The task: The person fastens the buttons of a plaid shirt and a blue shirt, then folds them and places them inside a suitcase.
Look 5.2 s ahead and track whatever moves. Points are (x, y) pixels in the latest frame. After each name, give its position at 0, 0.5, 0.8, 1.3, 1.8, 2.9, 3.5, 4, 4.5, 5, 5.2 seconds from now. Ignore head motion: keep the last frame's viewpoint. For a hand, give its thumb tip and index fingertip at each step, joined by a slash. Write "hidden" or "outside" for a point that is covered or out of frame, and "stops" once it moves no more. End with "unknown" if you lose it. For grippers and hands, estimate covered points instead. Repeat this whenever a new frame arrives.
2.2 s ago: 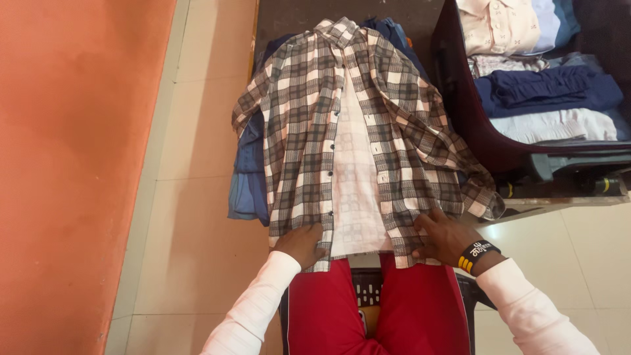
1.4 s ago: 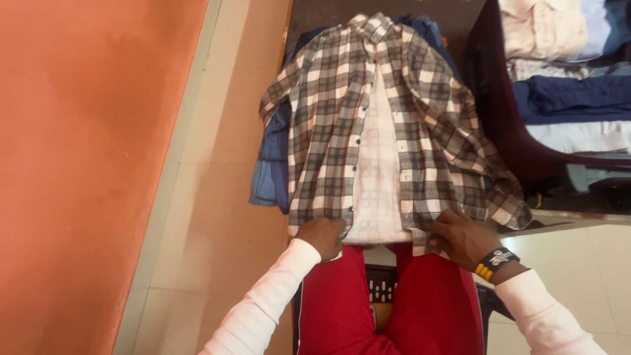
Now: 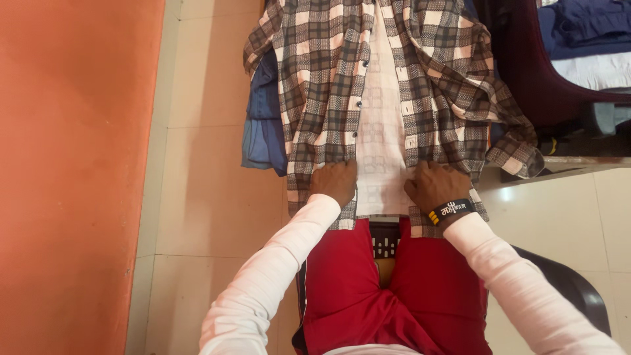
left hand: (351, 177)/(347, 174) (368, 165)/(369, 168) (377, 177)/(377, 177) (376, 176)/(377, 176) (381, 180)/(379, 176) (377, 176)/(373, 177) (371, 134)/(366, 133) stops
right hand: (411, 178)/(426, 180) (399, 171)/(408, 169) (387, 177)/(387, 174) (390, 181)/(387, 174) (384, 181)/(386, 173) (384, 180)/(387, 175) (387, 136)/(391, 135) (383, 132)/(385, 129) (380, 141)/(381, 134) stops

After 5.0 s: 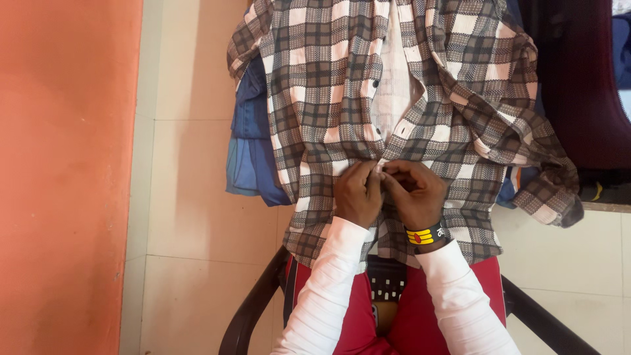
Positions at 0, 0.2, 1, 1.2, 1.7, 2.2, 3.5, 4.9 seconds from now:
grey and white plaid shirt: (390, 128) (392, 127) (393, 112) (388, 113) stops
left hand: (377, 167)/(379, 167) (378, 167)/(378, 164) (389, 132)/(376, 132) (378, 130)/(370, 137) (384, 132)/(386, 131) (379, 132)/(380, 129) (380, 122)/(382, 127) (385, 123)/(369, 114)
right hand: (385, 174)/(390, 163) (387, 177)/(390, 166) (397, 135)/(409, 125) (401, 136)/(408, 126) (401, 134)/(402, 126) (396, 132)/(399, 124) (381, 132)/(390, 122) (398, 132)/(408, 123)

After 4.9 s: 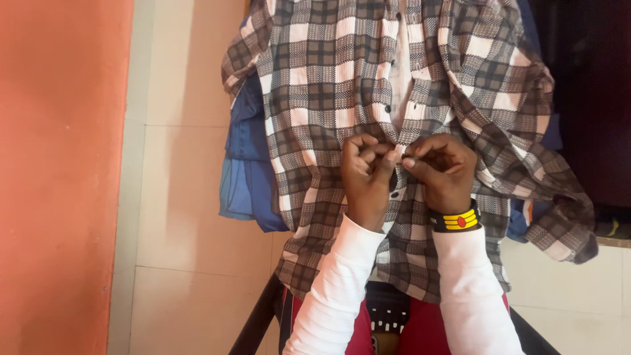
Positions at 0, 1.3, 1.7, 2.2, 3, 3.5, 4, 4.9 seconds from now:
grey and white plaid shirt: (397, 146) (402, 129) (401, 130) (401, 130) (399, 131) (402, 131) (403, 141) (402, 144)
left hand: (394, 151)/(376, 141) (396, 117)/(393, 121) (397, 115)/(395, 119) (394, 110)/(395, 112) (393, 117)/(392, 115) (398, 152)/(395, 158) (404, 121)/(402, 122) (400, 129)/(395, 132)
right hand: (408, 162)/(419, 152) (414, 123)/(414, 112) (413, 123)/(410, 113) (416, 121)/(407, 112) (404, 123)/(408, 106) (424, 115)/(430, 99) (427, 123)/(427, 117) (416, 121)/(420, 110)

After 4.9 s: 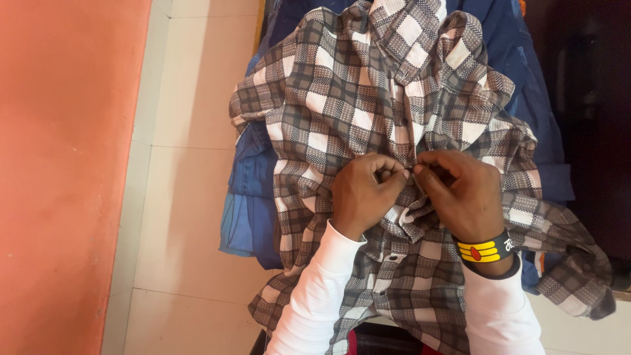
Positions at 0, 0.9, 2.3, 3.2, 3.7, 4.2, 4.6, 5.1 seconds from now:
grey and white plaid shirt: (404, 189) (404, 190) (402, 192) (403, 200) stops
left hand: (402, 174)/(398, 177) (404, 175)/(398, 176) (401, 167)/(401, 168) (406, 228)/(404, 231) (397, 178)/(395, 170) (394, 177)/(393, 174) (400, 170)/(399, 171) (401, 168)/(401, 171)
right hand: (419, 168)/(423, 156) (425, 172)/(419, 161) (412, 175)/(411, 156) (410, 188)/(427, 167) (437, 176)/(434, 163) (425, 172)/(433, 161) (418, 174)/(427, 163) (423, 173)/(420, 161)

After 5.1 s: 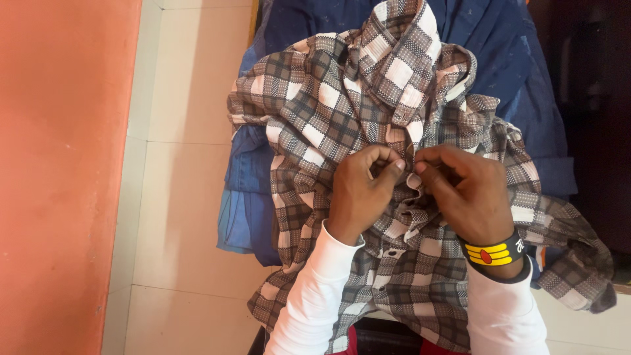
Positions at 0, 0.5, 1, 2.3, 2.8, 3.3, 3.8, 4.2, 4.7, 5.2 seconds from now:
left hand: (399, 162)/(399, 165) (402, 162)/(402, 164) (398, 161)/(397, 167) (413, 157)/(410, 133) (401, 148)/(397, 145) (398, 149)/(398, 146) (402, 156)/(397, 157) (394, 146)/(388, 153) (400, 151)/(392, 158) (437, 210)/(419, 209)
right hand: (421, 166)/(419, 155) (408, 171)/(414, 158) (404, 173)/(412, 159) (432, 153)/(435, 149) (420, 156)/(434, 154) (418, 160)/(419, 149) (409, 159)/(414, 147) (407, 157)/(428, 145) (417, 156)/(427, 147) (435, 147)/(459, 126)

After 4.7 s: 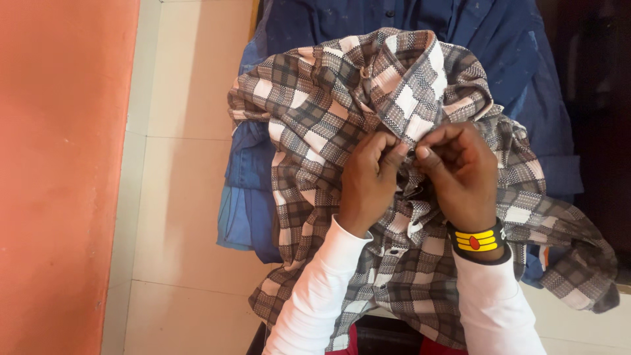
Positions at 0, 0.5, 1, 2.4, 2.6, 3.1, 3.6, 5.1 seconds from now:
left hand: (405, 146)/(397, 153) (442, 206)/(423, 205) (386, 144)/(371, 122) (386, 159)/(374, 132) (380, 153)/(355, 128) (378, 154)/(372, 131) (394, 162)/(398, 140) (376, 136)/(354, 129)
right hand: (422, 151)/(432, 143) (440, 143)/(465, 121) (466, 178)/(453, 178) (461, 153)/(487, 133) (465, 151)/(481, 137) (461, 147)/(492, 135) (448, 142)/(466, 126) (455, 144)/(481, 124)

